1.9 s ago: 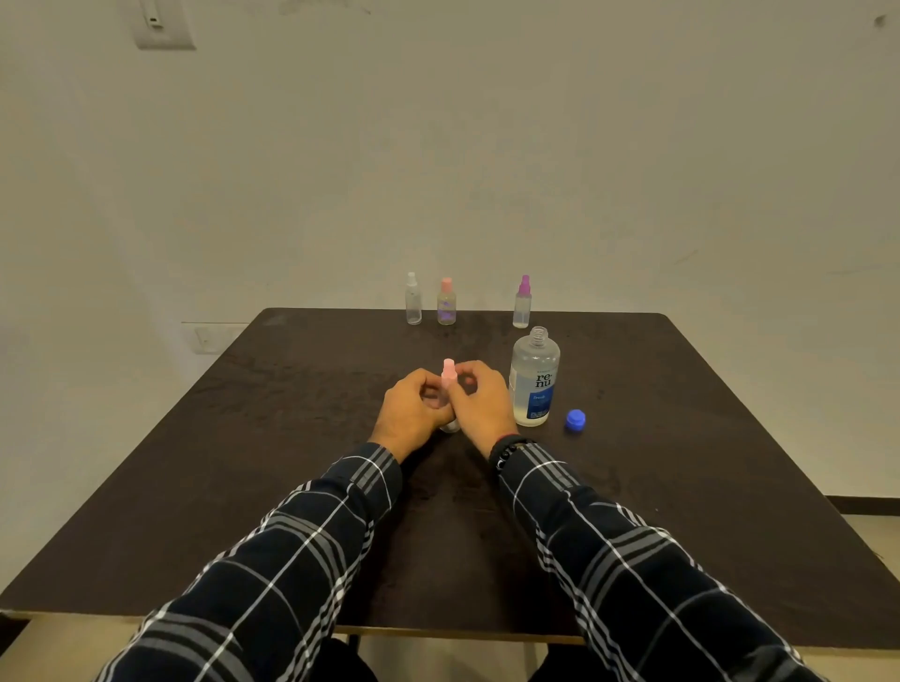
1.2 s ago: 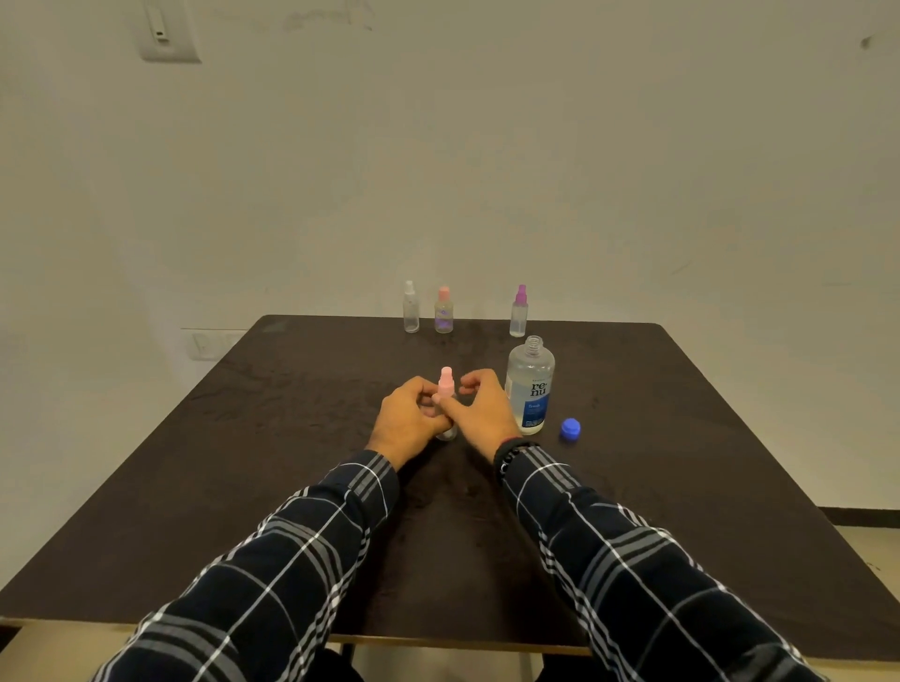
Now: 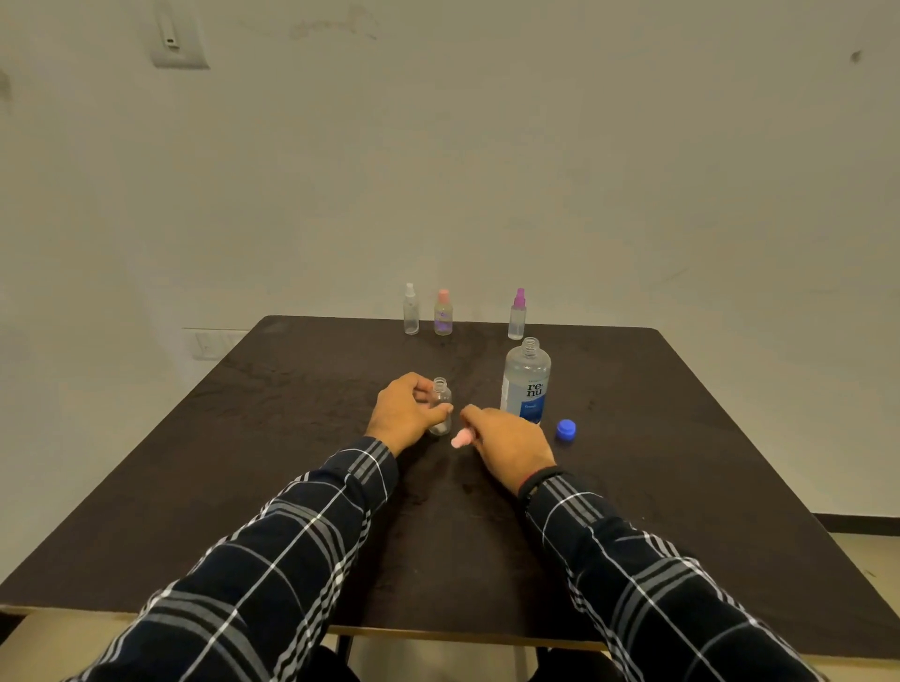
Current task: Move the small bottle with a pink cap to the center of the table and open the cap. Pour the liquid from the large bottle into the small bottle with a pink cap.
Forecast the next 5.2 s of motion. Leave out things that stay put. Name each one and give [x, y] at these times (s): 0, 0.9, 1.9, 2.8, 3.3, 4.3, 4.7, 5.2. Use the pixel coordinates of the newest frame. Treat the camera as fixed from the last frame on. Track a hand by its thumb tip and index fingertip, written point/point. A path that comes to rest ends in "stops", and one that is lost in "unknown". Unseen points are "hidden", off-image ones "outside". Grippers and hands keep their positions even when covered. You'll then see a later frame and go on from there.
large clear bottle with blue label: [526, 384] [524, 388] [487, 383] [487, 377] stops
right hand: [466, 433]/[467, 426] [501, 392]/[536, 360] [475, 407]/[475, 357] [486, 395]/[475, 347] [490, 388]/[471, 345] stops

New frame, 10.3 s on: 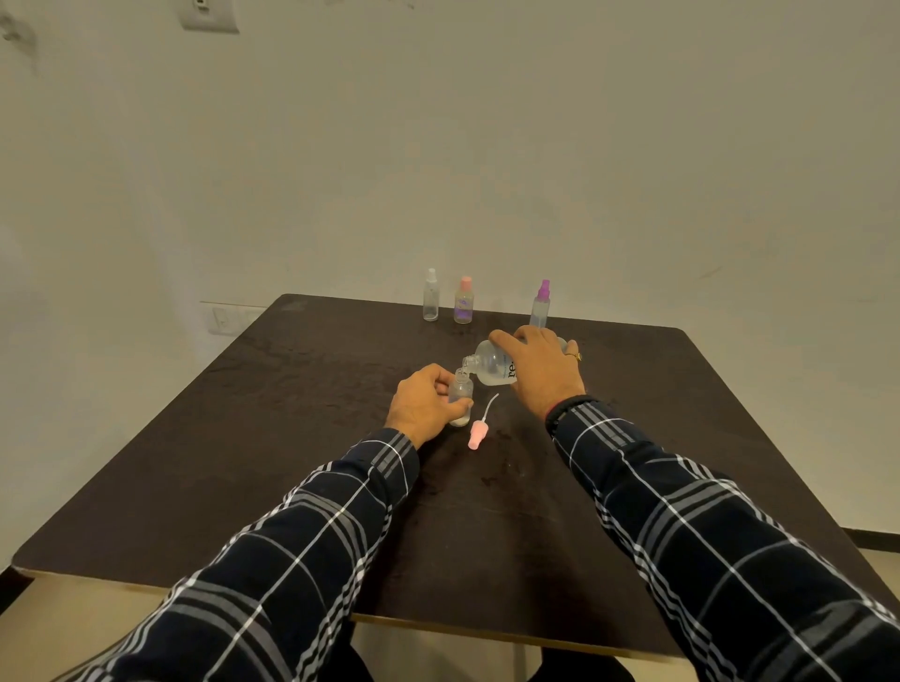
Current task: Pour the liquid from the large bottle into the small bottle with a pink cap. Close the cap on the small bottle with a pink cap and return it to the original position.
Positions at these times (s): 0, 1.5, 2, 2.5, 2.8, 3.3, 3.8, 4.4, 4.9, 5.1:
pink spray cap with tube: [478, 433] [478, 433] [478, 433] [478, 433] [478, 433] [478, 433] [478, 433] [479, 431] [499, 353] [510, 344]
large clear bottle with blue label: [506, 361] [510, 363] [509, 362] [509, 363] [510, 365] [534, 368] [549, 374] [559, 360] stops
right hand: [517, 374]/[495, 331] [513, 374]/[494, 333] [517, 373]/[495, 332] [518, 375]/[496, 335] [516, 377]/[498, 336] [506, 379]/[535, 339] [524, 368]/[575, 345] [466, 437]/[471, 420] [510, 363]/[504, 342] [523, 351]/[511, 338]

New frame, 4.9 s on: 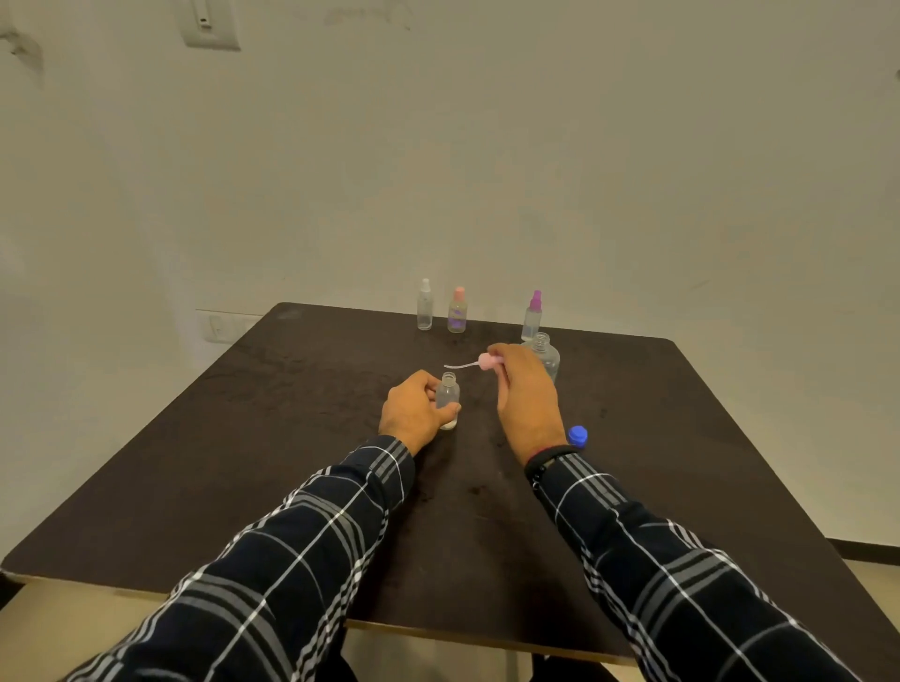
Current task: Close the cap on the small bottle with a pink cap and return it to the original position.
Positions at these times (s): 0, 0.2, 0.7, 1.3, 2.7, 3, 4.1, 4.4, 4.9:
small clear spray bottle: [447, 401] [447, 402] [448, 403] [450, 404] [449, 404] [450, 405] [485, 354] [496, 341] [503, 328]
pink spray cap with tube: [489, 361] [500, 352] [456, 374] [452, 373] [452, 372] [451, 372] [486, 326] [497, 315] [504, 303]
left hand: [456, 407]/[440, 392] [456, 406]/[439, 390] [458, 408]/[442, 393] [457, 409]/[442, 393] [456, 409]/[444, 395] [455, 409]/[443, 396] [492, 359]/[480, 340] [501, 345]/[489, 329] [508, 329]/[497, 316]
right hand: [500, 371]/[494, 351] [513, 360]/[501, 347] [464, 375]/[451, 360] [454, 365]/[449, 366] [448, 380]/[453, 367] [450, 379]/[455, 371] [521, 378]/[546, 358] [523, 371]/[549, 351] [522, 373]/[552, 352]

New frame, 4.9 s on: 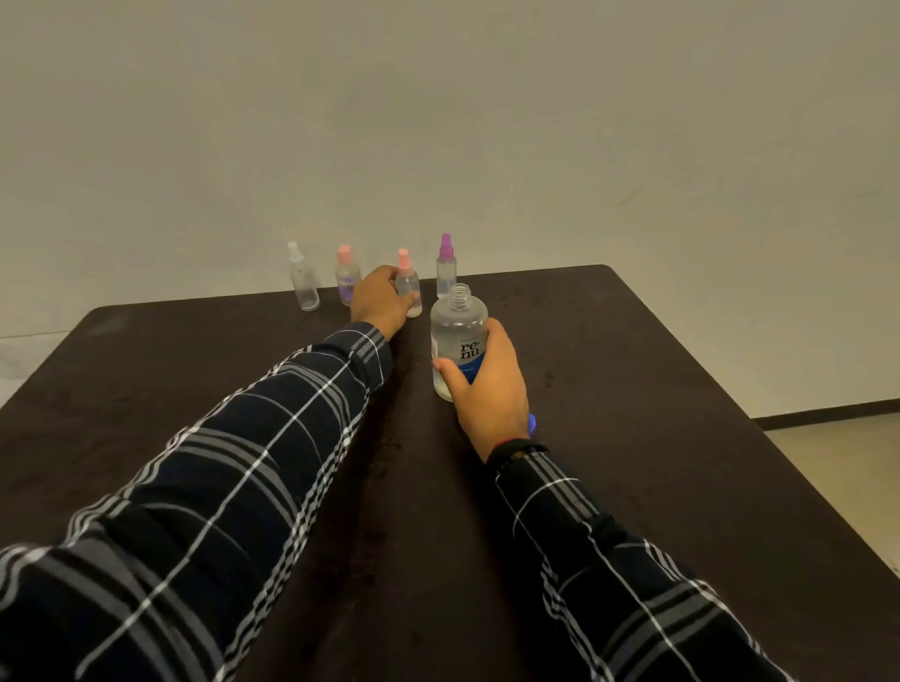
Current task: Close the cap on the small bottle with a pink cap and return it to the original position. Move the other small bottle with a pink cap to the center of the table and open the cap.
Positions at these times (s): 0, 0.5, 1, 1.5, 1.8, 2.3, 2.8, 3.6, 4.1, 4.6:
large clear bottle with blue label: [460, 345] [460, 343] [461, 343] [460, 343] [459, 344] [460, 344] [458, 359] stops
small bottle with purple label: [349, 283] [349, 283] [352, 277] [354, 271] [361, 275] [356, 319] [335, 393] [322, 409] stops
short pink screw cap: [345, 253] [345, 253] [345, 253] [347, 251] [356, 256] [348, 292] [323, 355] [318, 374] stops
left hand: [416, 293]/[399, 276] [415, 278]/[402, 266] [395, 270]/[375, 254] [357, 276]/[334, 243] [360, 275]/[340, 265] [363, 317]/[350, 316] [344, 389]/[321, 366] [336, 413]/[322, 382] [340, 411]/[322, 383] [332, 410]/[320, 386]
right hand: [439, 360]/[474, 321] [439, 361]/[476, 319] [439, 361]/[474, 321] [440, 364]/[473, 323] [440, 364]/[471, 325] [438, 367]/[472, 325] [438, 384]/[466, 342] [300, 389]/[328, 376] [313, 372]/[321, 358] [303, 368]/[310, 355]

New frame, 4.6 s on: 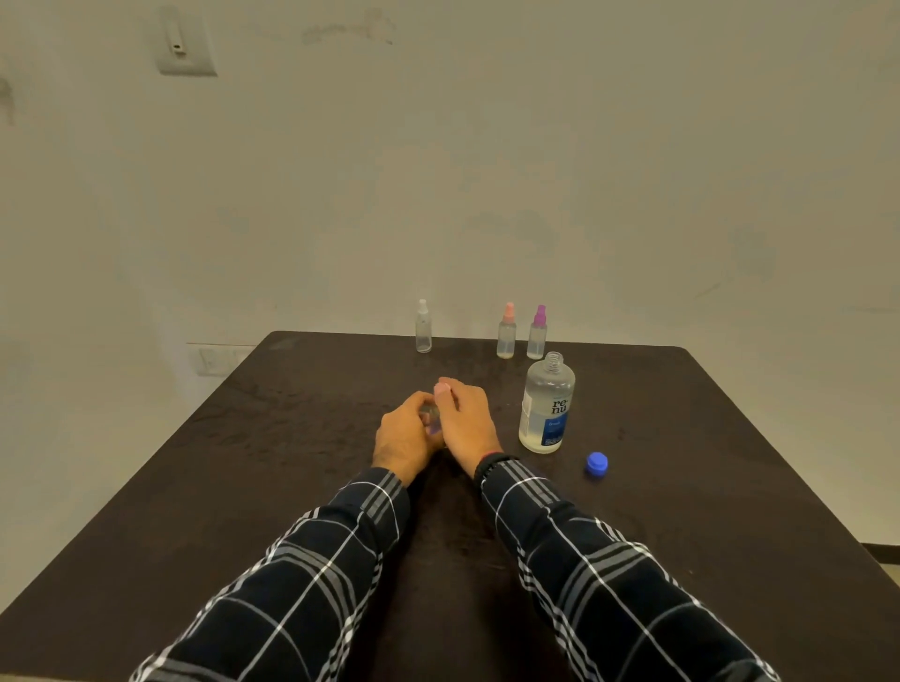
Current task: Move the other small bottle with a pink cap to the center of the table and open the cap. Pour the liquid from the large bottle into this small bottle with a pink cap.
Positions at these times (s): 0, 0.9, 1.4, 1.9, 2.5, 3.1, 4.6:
large clear bottle with blue label: [547, 405] [547, 405] [547, 405] [548, 404] [526, 396] [507, 409] [504, 405]
small bottle with purple label: [433, 420] [436, 420] [444, 419] [455, 434] stops
short pink screw cap: [442, 389] [445, 387] [474, 442] stops
left hand: [446, 424]/[439, 405] [449, 430]/[439, 407] [455, 435]/[444, 409] [468, 447]/[449, 419] stops
right hand: [436, 386]/[436, 379] [448, 388]/[443, 369] [473, 442]/[480, 427] [527, 411]/[584, 375] [501, 420]/[527, 379] [494, 437]/[496, 386] [497, 434]/[495, 381]

